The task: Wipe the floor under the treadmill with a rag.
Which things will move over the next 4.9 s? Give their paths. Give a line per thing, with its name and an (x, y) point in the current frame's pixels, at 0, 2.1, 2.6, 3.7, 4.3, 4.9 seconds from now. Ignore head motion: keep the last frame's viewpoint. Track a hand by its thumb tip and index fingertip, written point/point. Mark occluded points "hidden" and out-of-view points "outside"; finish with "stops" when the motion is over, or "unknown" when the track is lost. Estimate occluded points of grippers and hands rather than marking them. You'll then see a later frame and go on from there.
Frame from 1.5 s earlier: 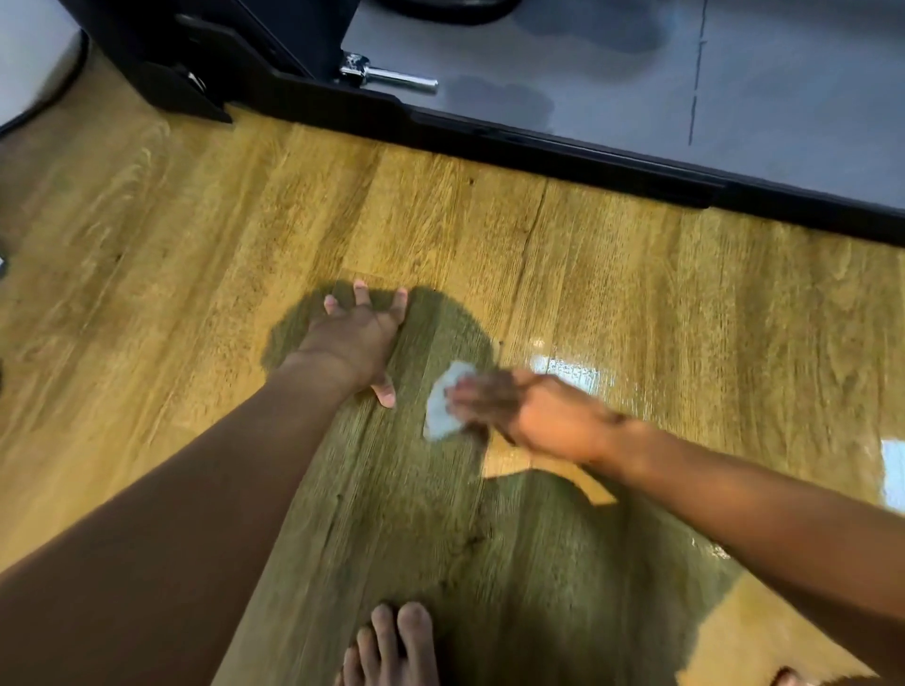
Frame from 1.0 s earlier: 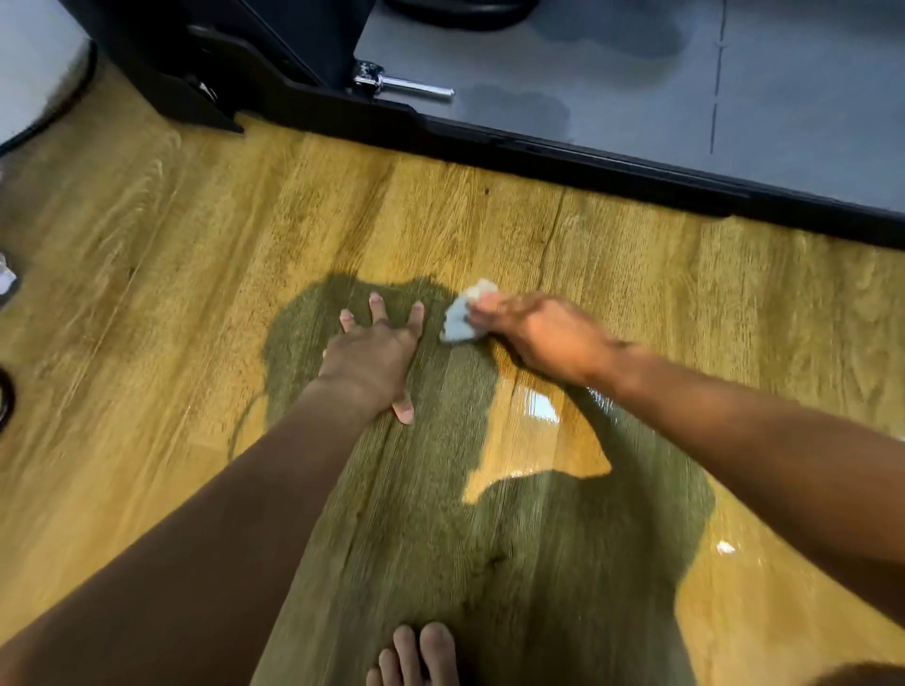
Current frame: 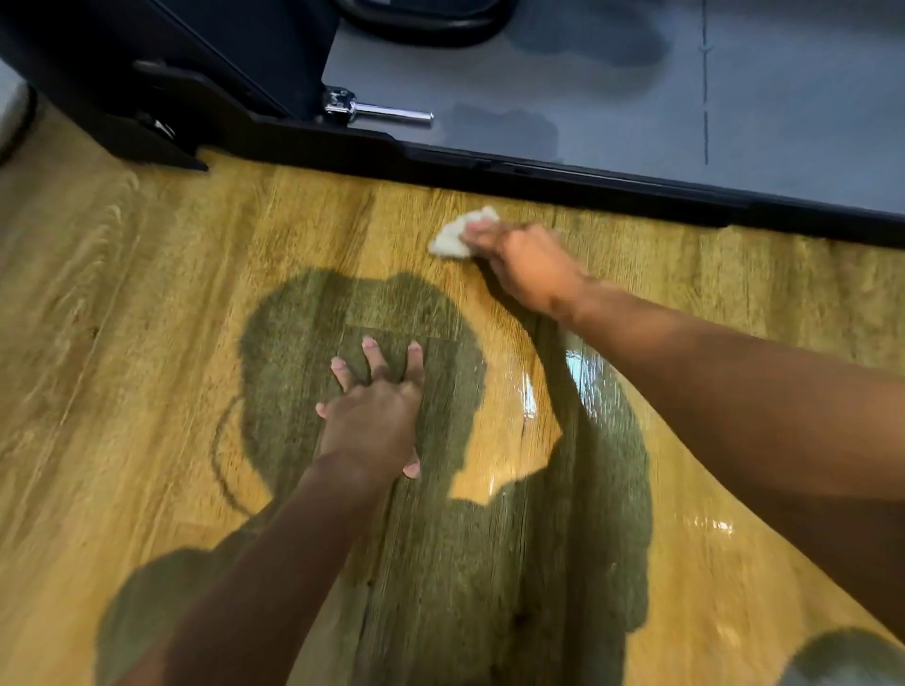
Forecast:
small off-white rag: (465, 235) (410, 299) (382, 273) (370, 316) (333, 435) (301, 540)
left hand: (412, 466)/(410, 336) (354, 480)/(359, 352) (356, 473)/(358, 347) (289, 457)/(290, 351) (262, 465)/(258, 339) (258, 465)/(253, 337)
right hand: (500, 257)/(466, 234) (440, 317)/(398, 297) (423, 295)/(380, 284) (416, 331)/(368, 301) (384, 476)/(331, 452) (362, 550)/(301, 551)

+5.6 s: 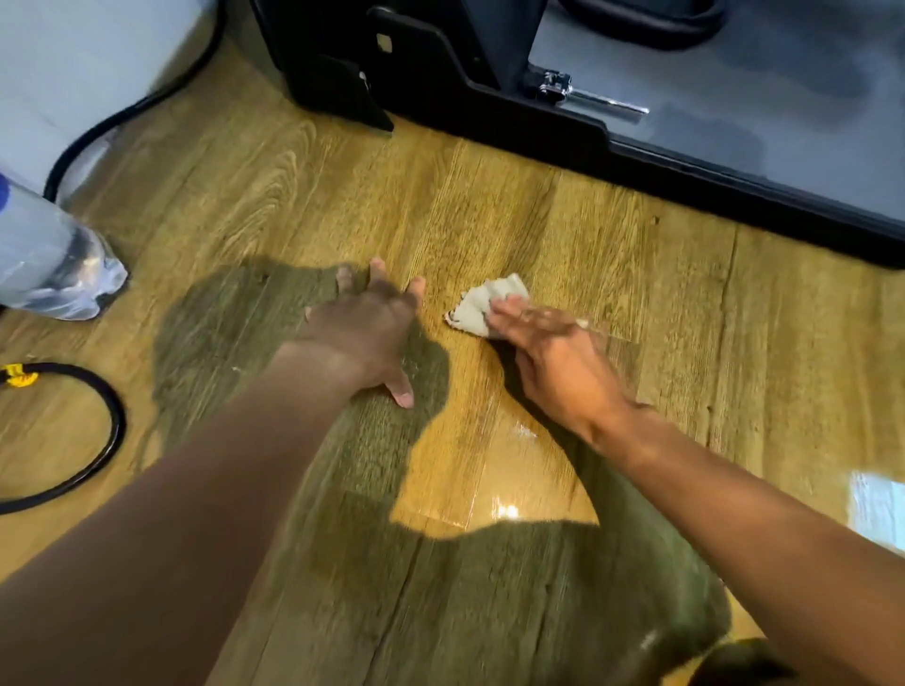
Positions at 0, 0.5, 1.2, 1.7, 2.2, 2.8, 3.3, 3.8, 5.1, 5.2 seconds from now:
small off-white rag: (489, 307) (489, 230) (462, 228) (443, 178) (426, 199) (382, 299) (316, 420) (288, 328) (314, 206) (291, 252)
left hand: (405, 406)/(418, 273) (405, 406)/(420, 273) (407, 407)/(399, 269) (407, 406)/(377, 268) (412, 401)/(365, 274) (270, 414)/(273, 284) (238, 417)/(250, 282) (230, 405)/(239, 275) (220, 339)/(241, 266) (209, 327)/(241, 266)
right hand: (528, 363)/(488, 326) (521, 268)/(492, 232) (506, 247)/(471, 214) (480, 203)/(445, 173) (470, 235)/(427, 194) (429, 361)/(368, 322) (361, 471)/(300, 431) (323, 385)/(279, 360) (362, 236)/(320, 205) (333, 306)/(290, 274)

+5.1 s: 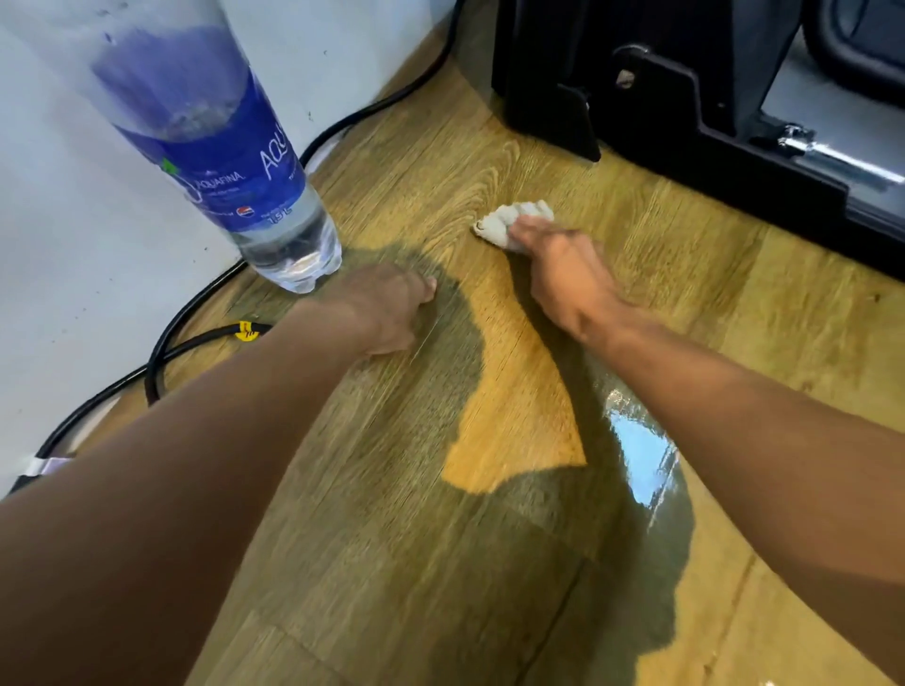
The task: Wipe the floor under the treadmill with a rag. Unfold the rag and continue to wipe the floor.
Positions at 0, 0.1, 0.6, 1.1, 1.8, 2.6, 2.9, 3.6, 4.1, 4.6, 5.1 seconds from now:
small off-white rag: (513, 225) (491, 266) (443, 399) (474, 555) (559, 497) (563, 509) (628, 407) (700, 432) (691, 336) (622, 398) (626, 340)
left hand: (404, 333)/(431, 269) (398, 320)/(432, 269) (392, 338)/(424, 280) (458, 547)/(460, 502) (510, 421)/(502, 425) (559, 476)/(561, 478) (619, 312)/(633, 324) (742, 160)/(752, 178) (628, 359)/(656, 375) (618, 402)/(609, 372) (584, 311)/(596, 278)
right hand: (554, 260)/(518, 224) (518, 324)/(484, 286) (466, 455)/(433, 407) (520, 544)/(511, 535) (618, 441)/(595, 423) (596, 521)/(609, 519) (703, 336)/(712, 338) (879, 205)/(850, 200) (759, 376)/(732, 376) (697, 363)/(686, 348) (673, 328)/(662, 285)

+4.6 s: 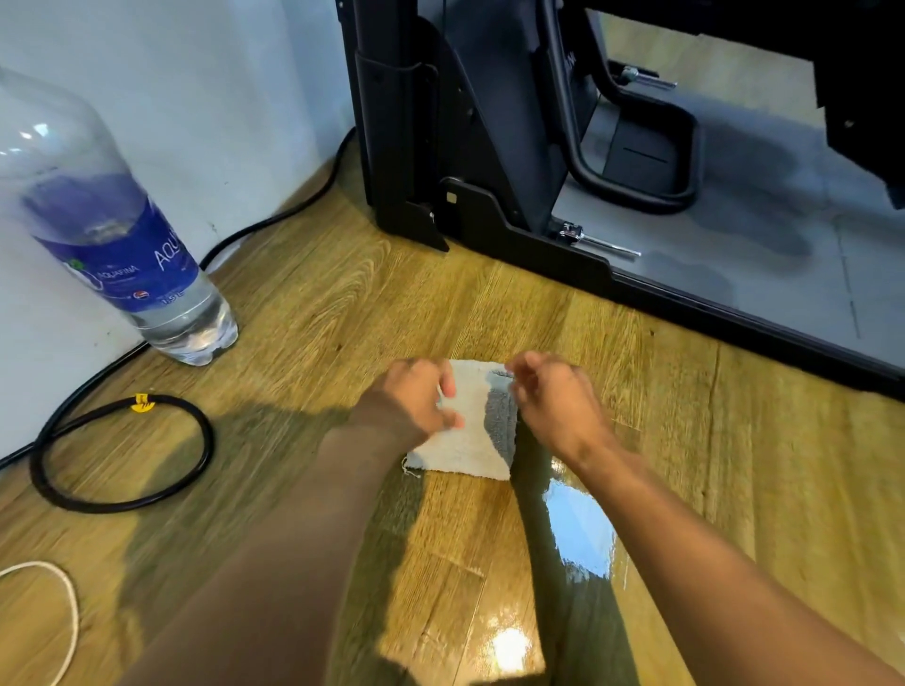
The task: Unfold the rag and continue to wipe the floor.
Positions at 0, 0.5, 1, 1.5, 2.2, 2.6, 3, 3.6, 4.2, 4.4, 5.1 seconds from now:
small off-white rag: (464, 419) (468, 376) (427, 302) (403, 270) (360, 374) (342, 421) (343, 467) (371, 527) (450, 324) (451, 322) (470, 349)
left hand: (462, 422)/(450, 399) (432, 356)/(439, 331) (338, 326)/(338, 299) (328, 326)/(338, 296) (294, 336)/(321, 305) (298, 366)/(320, 340) (316, 365)/(320, 336) (338, 420)/(346, 333) (357, 423)/(349, 330) stops
right hand: (513, 385)/(504, 375) (500, 363)/(489, 332) (425, 312)/(413, 288) (412, 278)/(390, 260) (377, 403)/(342, 374) (346, 453)/(313, 433) (358, 498)/(323, 479) (411, 542)/(363, 534) (477, 333)/(442, 311) (464, 346)/(438, 315) (505, 357)/(468, 329)

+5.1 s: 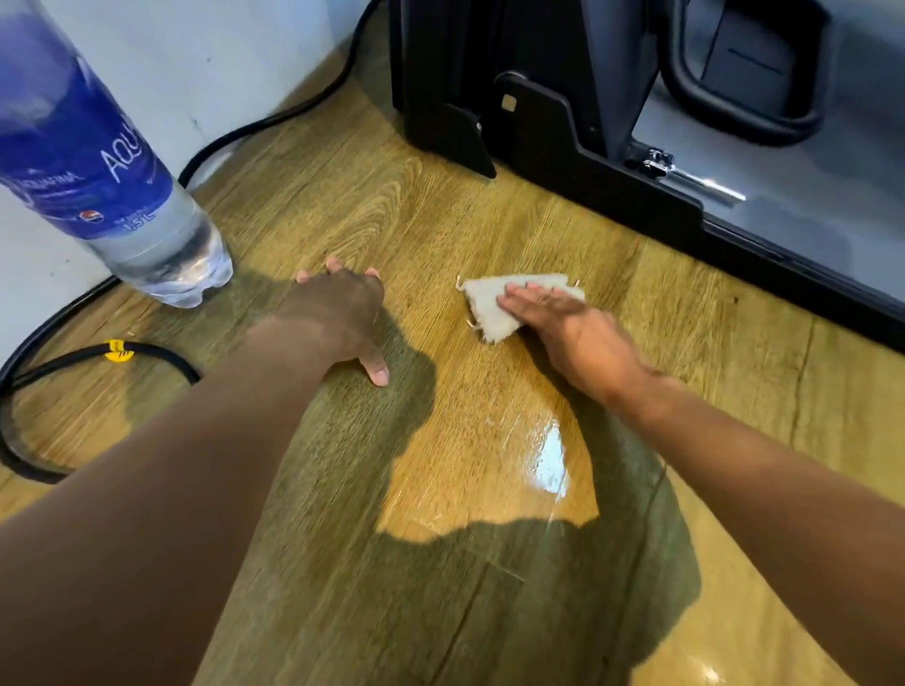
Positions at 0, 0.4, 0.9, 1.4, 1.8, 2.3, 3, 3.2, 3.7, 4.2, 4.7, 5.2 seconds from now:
small off-white rag: (515, 304) (481, 418) (490, 506) (524, 563) (566, 482) (624, 323) (650, 351) (632, 440) (638, 508) (669, 543) (721, 406) (728, 343)
left hand: (379, 386)/(373, 268) (377, 383)/(371, 262) (380, 382)/(398, 285) (483, 408)/(479, 326) (485, 455)/(485, 330) (483, 456)/(487, 328) (484, 457)/(489, 329) (479, 458)/(487, 331) (482, 458)/(493, 330) (583, 470)/(582, 353) (585, 472)/(589, 345) (584, 476)/(588, 346)
right hand: (556, 317)/(515, 280) (530, 420)/(471, 389) (542, 513)/(482, 494) (582, 539)/(531, 538) (608, 488)/(562, 476) (652, 340)/(615, 312) (651, 396)/(630, 377) (679, 435)/(621, 404) (671, 524)/(614, 480) (718, 561)/(669, 518) (760, 431)/(720, 381) (766, 358)/(733, 324)

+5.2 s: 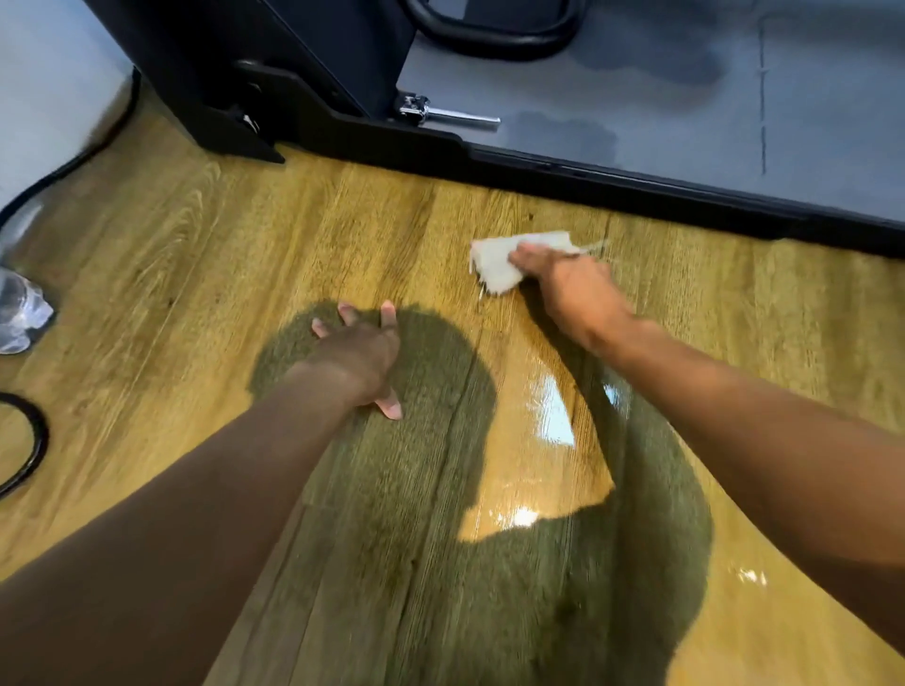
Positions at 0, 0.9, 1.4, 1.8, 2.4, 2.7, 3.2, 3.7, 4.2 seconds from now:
small off-white rag: (518, 260) (543, 306) (513, 439) (546, 553) (599, 405) (601, 374) (619, 292) (641, 233) (636, 272)
left hand: (394, 413)/(386, 296) (397, 413)/(384, 293) (395, 415)/(389, 295) (454, 415)/(459, 305) (488, 434)/(519, 332) (485, 436)/(518, 334) (481, 430)/(516, 331) stops
right hand: (550, 265)/(520, 242) (580, 328)/(538, 294) (563, 461)/(513, 423) (594, 561)/(548, 523) (621, 444)/(605, 405) (634, 399)/(604, 356) (640, 299)/(617, 274) (657, 247)/(637, 232) (655, 309)/(629, 271)

